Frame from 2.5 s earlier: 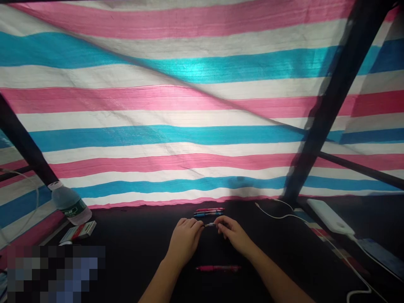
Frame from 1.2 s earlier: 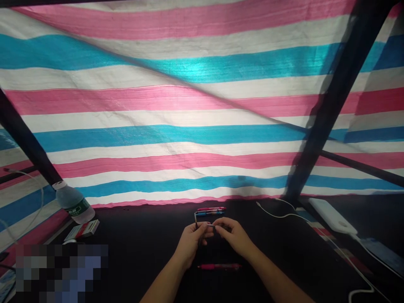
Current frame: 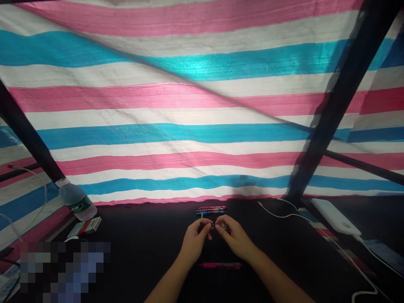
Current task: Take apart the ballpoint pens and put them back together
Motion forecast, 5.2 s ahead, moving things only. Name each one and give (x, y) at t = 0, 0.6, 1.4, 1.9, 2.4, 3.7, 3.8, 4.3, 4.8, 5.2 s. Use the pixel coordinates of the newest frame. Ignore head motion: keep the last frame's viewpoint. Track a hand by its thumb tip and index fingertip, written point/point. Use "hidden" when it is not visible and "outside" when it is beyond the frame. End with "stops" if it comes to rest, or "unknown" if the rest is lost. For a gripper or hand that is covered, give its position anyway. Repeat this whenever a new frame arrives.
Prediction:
gray and black ballpoint pen: (216, 226) (223, 219) (216, 224) (216, 224) (215, 224) (216, 223) (215, 223) stops
thin pen ink refill: (202, 218) (192, 214) (199, 215) (199, 214) (202, 216) (201, 215) (200, 215) (204, 220) hidden hidden
left hand: (212, 223)/(213, 223) (203, 216)/(203, 216) (210, 221)/(210, 222) (207, 221)/(210, 221) (208, 222)/(211, 223) (208, 221)/(210, 222) (208, 221)/(210, 223) (212, 226)/(215, 226) (214, 228)/(217, 222) (208, 226)/(214, 216)
right hand: (217, 225)/(216, 227) (223, 214)/(221, 219) (216, 221)/(217, 229) (217, 221)/(217, 229) (217, 223)/(217, 230) (221, 216)/(220, 224) (219, 219)/(218, 226) (213, 231)/(209, 231) (216, 227)/(214, 227) (228, 216)/(225, 218)

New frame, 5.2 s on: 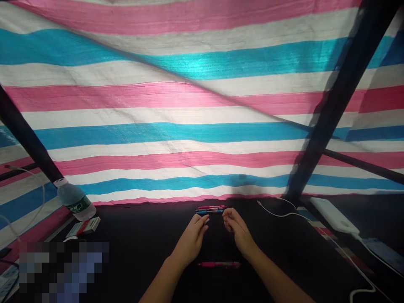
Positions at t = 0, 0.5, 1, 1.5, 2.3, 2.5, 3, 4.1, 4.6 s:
left hand: (207, 226)/(213, 216) (206, 230)/(213, 221) (213, 230)/(213, 229) (205, 220)/(204, 217) (205, 221)/(203, 213) (208, 222)/(210, 226) (200, 215)/(200, 213) (199, 213)/(202, 215) (203, 216)/(203, 216)
right hand: (227, 216)/(224, 218) (216, 228)/(213, 230) (211, 234)/(211, 240) (212, 235)/(210, 237) (216, 231)/(212, 233) (216, 232)/(212, 234) (217, 225)/(212, 225) (216, 227)/(213, 228) (216, 228)/(212, 229)

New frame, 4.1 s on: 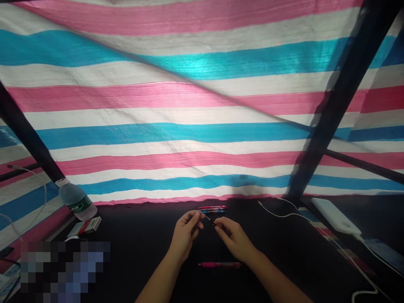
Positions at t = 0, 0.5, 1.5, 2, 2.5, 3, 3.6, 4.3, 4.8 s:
gray and black ballpoint pen: (211, 221) (211, 223) (212, 226) (211, 224) (212, 225) (213, 232) (213, 221) (212, 224) (212, 227)
left hand: (199, 213)/(203, 215) (204, 216)/(203, 216) (207, 220)/(207, 218) (205, 220)/(209, 218) (205, 227)/(212, 225) (212, 236)/(217, 234) (207, 225)/(212, 223) (207, 227)/(213, 225) (206, 229)/(213, 228)
right hand: (216, 227)/(214, 228) (216, 229)/(212, 229) (213, 231)/(210, 230) (215, 228)/(212, 228) (217, 228)/(212, 227) (213, 234)/(215, 235) (219, 223)/(212, 219) (216, 227)/(211, 228) (214, 233)/(213, 231)

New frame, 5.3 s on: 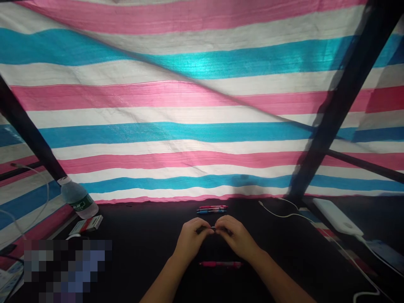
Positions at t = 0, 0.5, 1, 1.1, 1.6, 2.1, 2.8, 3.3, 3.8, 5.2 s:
gray and black ballpoint pen: (213, 228) (212, 224) (212, 224) (212, 223) (211, 224) (210, 222) (211, 223) (210, 222) (213, 217) (230, 225)
left hand: (212, 230)/(212, 230) (211, 224)/(207, 218) (210, 224)/(210, 220) (211, 224)/(210, 221) (210, 223)/(209, 217) (208, 222)/(206, 215) (209, 222)/(207, 217) (208, 222)/(207, 216) (209, 222)/(208, 215) (223, 239)/(221, 231)
right hand: (218, 229)/(215, 232) (216, 226)/(216, 227) (214, 228)/(216, 230) (213, 227)/(213, 233) (215, 225)/(212, 235) (213, 228)/(214, 228) (218, 220)/(215, 233) (216, 225)/(214, 229) (221, 219)/(219, 217) (248, 205)/(252, 217)

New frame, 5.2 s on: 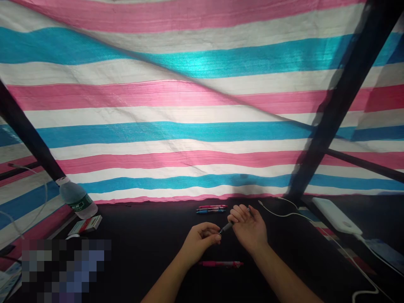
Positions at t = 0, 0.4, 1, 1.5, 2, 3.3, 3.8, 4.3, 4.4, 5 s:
gray and black ballpoint pen: (230, 225) (231, 225) (230, 225) (221, 218) (215, 218) (214, 230) (215, 249) (217, 257) (217, 257) (221, 254)
left hand: (222, 239)/(221, 231) (222, 239)/(221, 230) (222, 239)/(221, 232) (207, 225)/(209, 228) (201, 220)/(204, 224) (204, 229)/(203, 235) (219, 267)/(216, 248) (220, 273)/(216, 262) (220, 273)/(216, 262) (221, 270)/(218, 257)
right hand: (248, 205)/(251, 217) (248, 205)/(252, 218) (251, 203)/(252, 219) (236, 203)/(230, 213) (230, 207)/(225, 215) (221, 225)/(221, 227) (223, 252)/(221, 250) (224, 271)/(222, 259) (223, 272)/(221, 258) (223, 226)/(217, 215)

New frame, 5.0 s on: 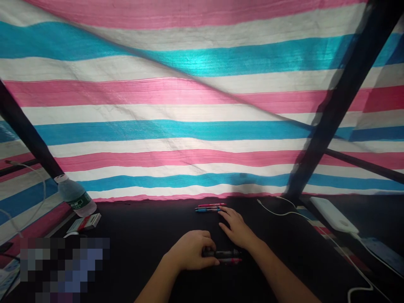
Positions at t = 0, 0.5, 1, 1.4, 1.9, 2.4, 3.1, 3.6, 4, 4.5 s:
blue ballpoint pen: (209, 210) (212, 216) (216, 218) (216, 219) (215, 221) (214, 222) (214, 225) (215, 223) (215, 224) (218, 215)
left hand: (219, 267)/(216, 255) (220, 258)/(216, 250) (203, 221)/(205, 220) (205, 224)/(207, 224) (203, 222)/(203, 231) (206, 225)/(207, 222) (209, 229)/(209, 227) (206, 226)/(206, 229) (207, 227)/(208, 229) (202, 218)/(205, 221)
right hand: (221, 224)/(216, 213) (222, 221)/(219, 221) (225, 210)/(224, 213) (221, 212)/(225, 221) (220, 215)/(225, 223) (220, 215)/(223, 223) (215, 222)/(216, 224) (216, 221)/(217, 223) (216, 222)/(216, 223) (221, 215)/(222, 215)

